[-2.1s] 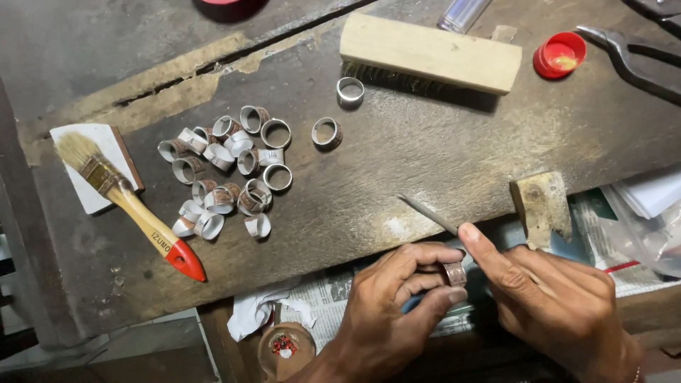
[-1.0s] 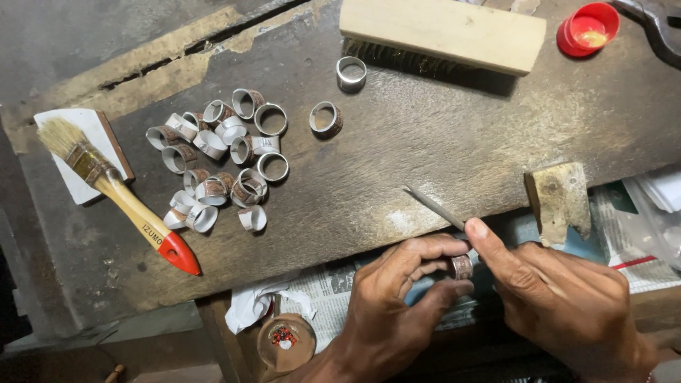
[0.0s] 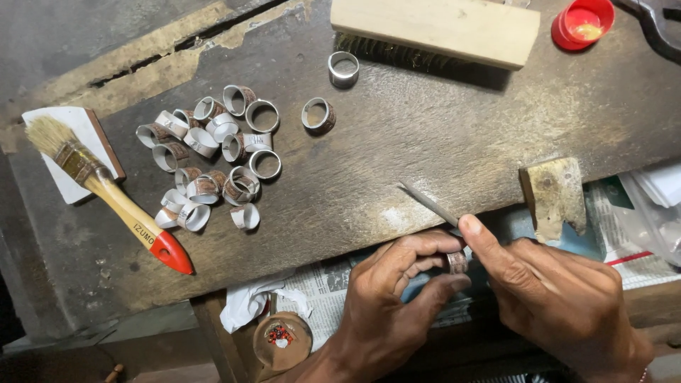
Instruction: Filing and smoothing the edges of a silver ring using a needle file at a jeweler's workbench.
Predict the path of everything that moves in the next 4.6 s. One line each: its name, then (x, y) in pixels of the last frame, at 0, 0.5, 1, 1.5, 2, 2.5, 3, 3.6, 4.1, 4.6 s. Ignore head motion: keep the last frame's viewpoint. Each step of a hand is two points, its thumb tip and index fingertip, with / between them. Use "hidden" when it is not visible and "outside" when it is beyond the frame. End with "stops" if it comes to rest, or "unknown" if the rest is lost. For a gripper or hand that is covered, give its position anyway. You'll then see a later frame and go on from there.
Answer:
left hand: (466, 282)/(458, 248) (463, 287)/(457, 249) (455, 276)/(461, 244) (446, 264)/(458, 240) (442, 261)/(463, 245) (442, 261)/(460, 251) (452, 281)/(461, 250) (466, 292)/(458, 253) (465, 287)/(463, 258) (466, 285)/(465, 257)

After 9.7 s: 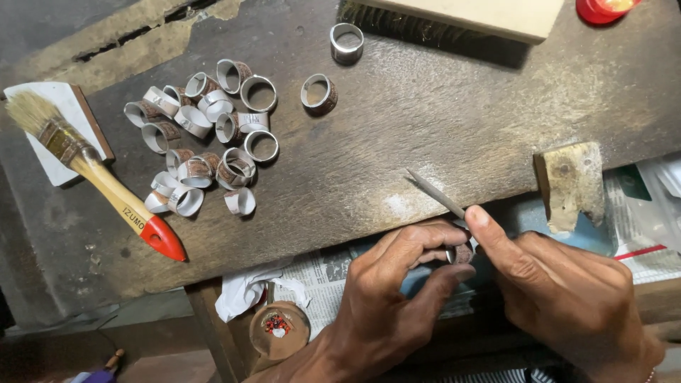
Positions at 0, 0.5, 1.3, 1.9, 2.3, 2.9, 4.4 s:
patterned silver ring: (460, 253) (459, 254) (460, 253) (465, 259) (472, 262) (470, 257) (465, 251)
left hand: (469, 268)/(465, 239) (467, 268)/(463, 238) (466, 266)/(463, 240) (470, 281)/(464, 239) (477, 288)/(472, 250) (477, 280)/(467, 238) (472, 270)/(465, 233)

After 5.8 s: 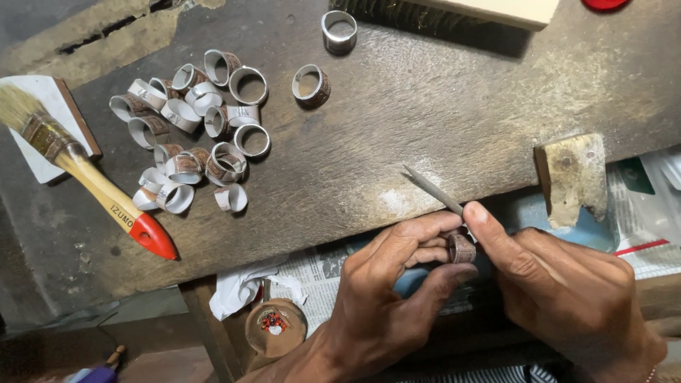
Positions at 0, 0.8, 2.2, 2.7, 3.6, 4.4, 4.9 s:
left hand: (469, 270)/(454, 220) (471, 270)/(458, 220) (471, 269)/(462, 223) (469, 266)/(463, 228) (463, 263)/(468, 241) (446, 279)/(487, 263) (470, 269)/(480, 245)
right hand: (503, 239)/(473, 210) (504, 236)/(476, 212) (502, 240)/(473, 209) (499, 238)/(474, 210) (504, 238)/(478, 211) (516, 245)/(479, 214) (510, 242)/(476, 215)

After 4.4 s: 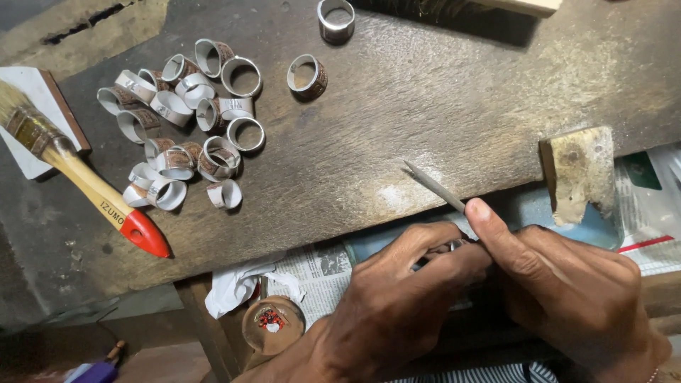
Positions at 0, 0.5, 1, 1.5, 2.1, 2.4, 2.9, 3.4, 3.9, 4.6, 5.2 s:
patterned silver ring: (455, 245) (470, 257) (466, 256) stops
left hand: (446, 276)/(488, 260) (471, 267)/(481, 242) (470, 267)/(476, 236) (466, 266)/(483, 252) (470, 264)/(475, 231) (471, 266)/(473, 231) (468, 263)/(472, 232) (472, 265)/(474, 234) (470, 263)/(475, 232) (470, 264)/(473, 235) (459, 260)/(471, 249)
right hand: (518, 242)/(481, 210) (511, 239)/(477, 211) (508, 237)/(475, 207) (516, 235)/(477, 208) (515, 238)/(478, 211) (511, 237)/(478, 210) (513, 238)/(481, 211) (510, 237)/(478, 209) (515, 236)/(476, 209) (513, 237)/(475, 210) (501, 237)/(476, 209)

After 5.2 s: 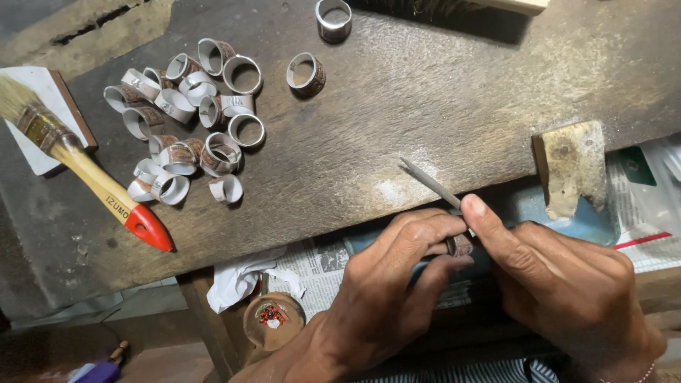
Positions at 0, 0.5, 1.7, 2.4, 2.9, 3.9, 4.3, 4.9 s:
metal needle file: (441, 189) (442, 189) (441, 190) (441, 191) (439, 190) (448, 199) (455, 209) (442, 194)
left hand: (454, 253)/(466, 243) (462, 260)/(464, 227) (466, 258)/(464, 225) (459, 250)/(460, 225) (460, 253)/(462, 231) (458, 254)/(458, 228) (459, 254)/(459, 235) (461, 254)/(459, 225)
right hand: (496, 232)/(472, 204) (504, 229)/(474, 204) (506, 231)/(474, 205) (499, 234)/(470, 203) (499, 232)/(470, 204) (513, 240)/(488, 214) (531, 246)/(497, 226) (506, 237)/(478, 207)

